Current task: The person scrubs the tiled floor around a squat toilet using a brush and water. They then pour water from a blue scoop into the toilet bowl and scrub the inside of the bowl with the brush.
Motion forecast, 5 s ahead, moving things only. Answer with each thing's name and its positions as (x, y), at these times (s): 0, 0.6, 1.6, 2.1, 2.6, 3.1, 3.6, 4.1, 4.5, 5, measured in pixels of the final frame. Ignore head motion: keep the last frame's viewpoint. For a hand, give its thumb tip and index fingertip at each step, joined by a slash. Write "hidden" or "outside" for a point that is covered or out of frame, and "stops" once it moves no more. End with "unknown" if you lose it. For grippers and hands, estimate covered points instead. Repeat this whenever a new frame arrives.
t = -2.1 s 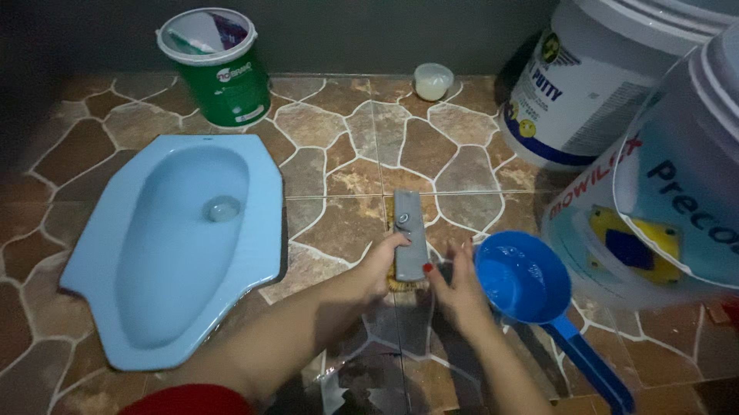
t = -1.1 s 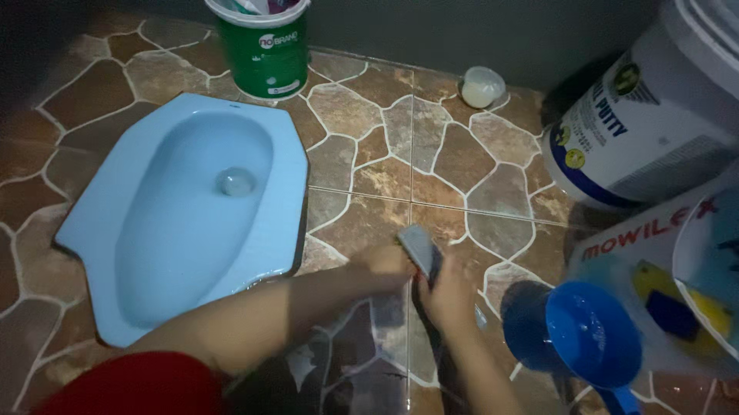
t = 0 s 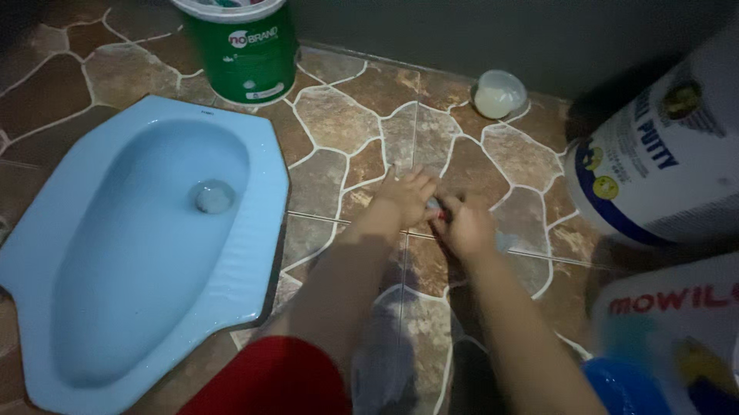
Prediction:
grey scrub brush with yellow bristles: (439, 211) (364, 321) (414, 260) (437, 233) (412, 260) (389, 281) (380, 291) (382, 306) (465, 292) (323, 304)
left hand: (441, 213)/(438, 178) (348, 355)/(365, 305) (344, 207)/(323, 170) (369, 254)/(359, 216) (363, 253)/(344, 216) (371, 251)/(353, 218) (351, 279)/(347, 240) (351, 287)/(348, 254) (346, 313)/(338, 264) (320, 252)/(296, 216)
right hand: (432, 218)/(437, 191) (356, 350)/(352, 323) (317, 255)/(321, 234) (426, 249)/(429, 226) (402, 279)/(409, 254) (381, 301)/(388, 291) (387, 329)/(389, 316) (386, 320)/(389, 328) (448, 312)/(464, 282) (317, 327)/(315, 305)

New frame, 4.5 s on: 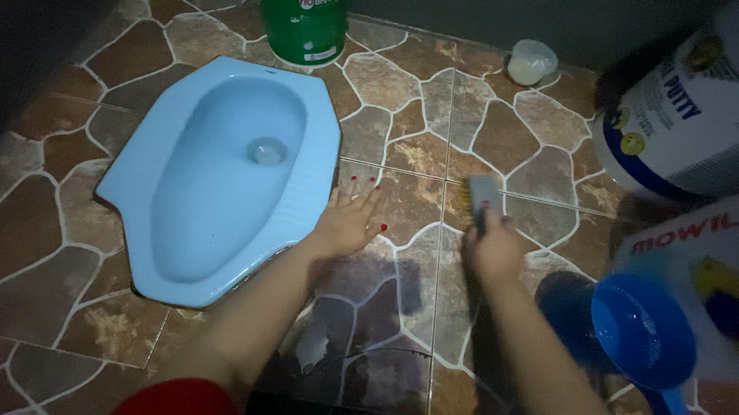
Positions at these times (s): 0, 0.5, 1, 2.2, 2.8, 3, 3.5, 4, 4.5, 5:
grey scrub brush with yellow bristles: (486, 211) (365, 209) (371, 185) (319, 66) (309, 188) (328, 196) (340, 71) (352, 120) (387, 213) (446, 95)
left hand: (381, 227)/(375, 188) (361, 175)/(340, 145) (361, 168)/(365, 151) (315, 76)/(315, 51) (296, 213)/(299, 173) (315, 219)/(311, 181) (332, 89)/(324, 54) (341, 133)/(335, 98) (374, 218)/(367, 185) (435, 107)/(435, 72)
right hand: (470, 228)/(486, 203) (359, 229)/(359, 210) (360, 212)/(362, 188) (309, 77)/(308, 62) (303, 201)/(316, 169) (318, 201)/(342, 175) (333, 78)/(350, 65) (348, 131)/(370, 116) (380, 221)/(409, 202) (437, 100)/(458, 89)

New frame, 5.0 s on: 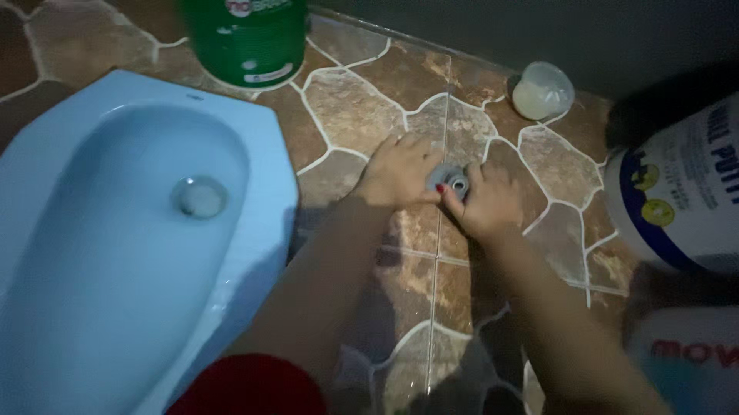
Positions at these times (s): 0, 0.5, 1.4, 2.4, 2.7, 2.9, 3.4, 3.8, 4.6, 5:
grey scrub brush with yellow bristles: (454, 183) (446, 223) (220, 374) (242, 151) (246, 271) (245, 300) (259, 137) (240, 82) outside outside
left hand: (440, 201)/(440, 150) (430, 243)/(429, 191) (201, 410)/(189, 352) (227, 171)/(212, 132) (226, 299)/(213, 247) (219, 337)/(208, 277) (244, 154)/(252, 104) (217, 97)/(216, 53) outside outside
right hand: (443, 191)/(469, 172) (436, 231)/(464, 210) (216, 392)/(264, 319) (227, 162)/(263, 139) (232, 285)/(275, 244) (253, 323)/(272, 262) (258, 157)/(280, 120) (242, 102)/(256, 70) (10, 112)/(2, 62) outside

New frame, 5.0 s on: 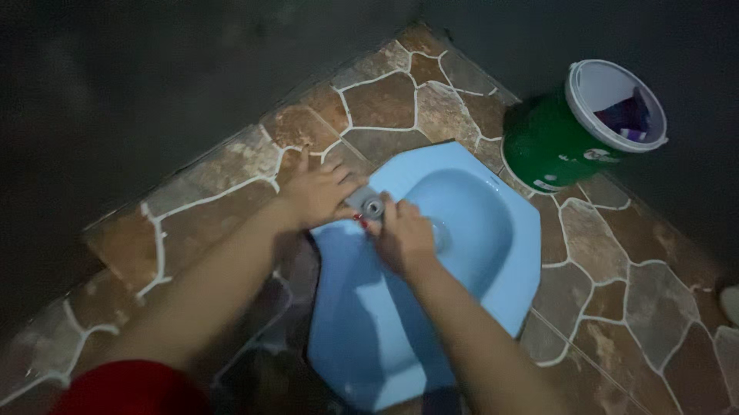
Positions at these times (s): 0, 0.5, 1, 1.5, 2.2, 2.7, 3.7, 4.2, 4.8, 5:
grey scrub brush with yellow bristles: (371, 204) (330, 246) (417, 172) (347, 254) (426, 173) (398, 208) (362, 412) (496, 389) (301, 395) (286, 384)
left hand: (355, 219)/(362, 180) (320, 263)/(329, 220) (404, 184)/(414, 150) (327, 266)/(345, 227) (415, 186)/(427, 151) (384, 221)/(399, 184) outside/(355, 368) (479, 408)/(478, 357) outside/(303, 351) (266, 407)/(288, 343)
right hand: (366, 226)/(385, 194) (327, 272)/(351, 239) (407, 189)/(429, 169) (343, 273)/(367, 243) (419, 188)/(442, 168) (387, 225)/(415, 201) outside/(385, 383) outside/(511, 375) outside/(327, 374) outside/(315, 369)

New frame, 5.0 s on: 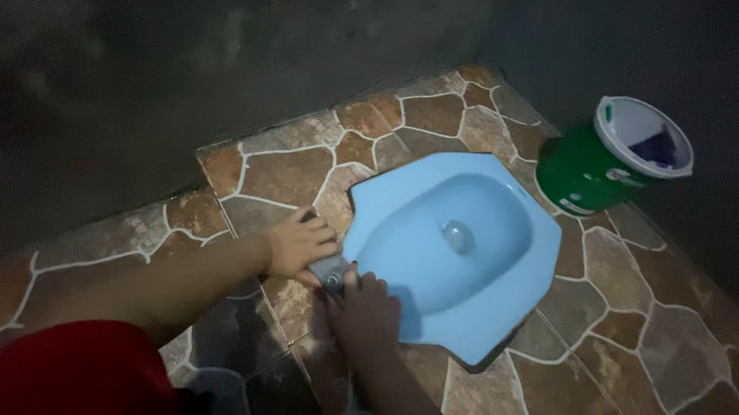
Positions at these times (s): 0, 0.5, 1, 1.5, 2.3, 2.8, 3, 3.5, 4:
grey scrub brush with yellow bristles: (331, 276) (426, 313) (368, 287) (282, 185) (262, 218) (236, 166) (232, 120) (307, 122) (214, 153)
left hand: (313, 290)/(339, 250) (404, 322)/(424, 284) (344, 289)/(364, 255) (269, 197)/(276, 162) (249, 232)/(254, 195) (218, 175)/(220, 147) (211, 129)/(212, 116) (299, 135)/(296, 106) (199, 165)/(213, 135)
right hand: (326, 297)/(355, 271) (414, 328)/(444, 310) (357, 301)/(390, 271) (290, 203)/(301, 175) (260, 239)/(278, 206) (243, 182)/(255, 152) (232, 136)/(247, 110) (299, 136)/(326, 122) (206, 162)/(231, 151)

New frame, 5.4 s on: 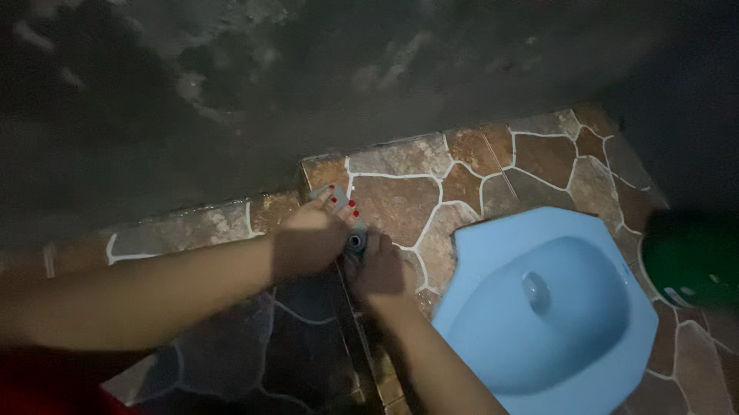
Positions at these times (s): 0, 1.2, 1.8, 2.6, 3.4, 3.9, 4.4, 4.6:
grey scrub brush with yellow bristles: (354, 239) (480, 255) (549, 217) (448, 244) (440, 228) (514, 158) (510, 163) (522, 158)
left hand: (332, 242)/(346, 218) (459, 263)/(468, 247) (537, 221)/(552, 198) (412, 267)/(447, 222) (400, 262)/(438, 206) (493, 164)/(518, 140) (501, 176)/(507, 158) (500, 173)/(506, 157)
right hand: (350, 254)/(374, 225) (465, 274)/(502, 250) (538, 233)/(564, 226) (445, 263)/(474, 244) (434, 244)/(459, 222) (502, 165)/(529, 163) (498, 175)/(529, 163) (504, 166)/(531, 160)

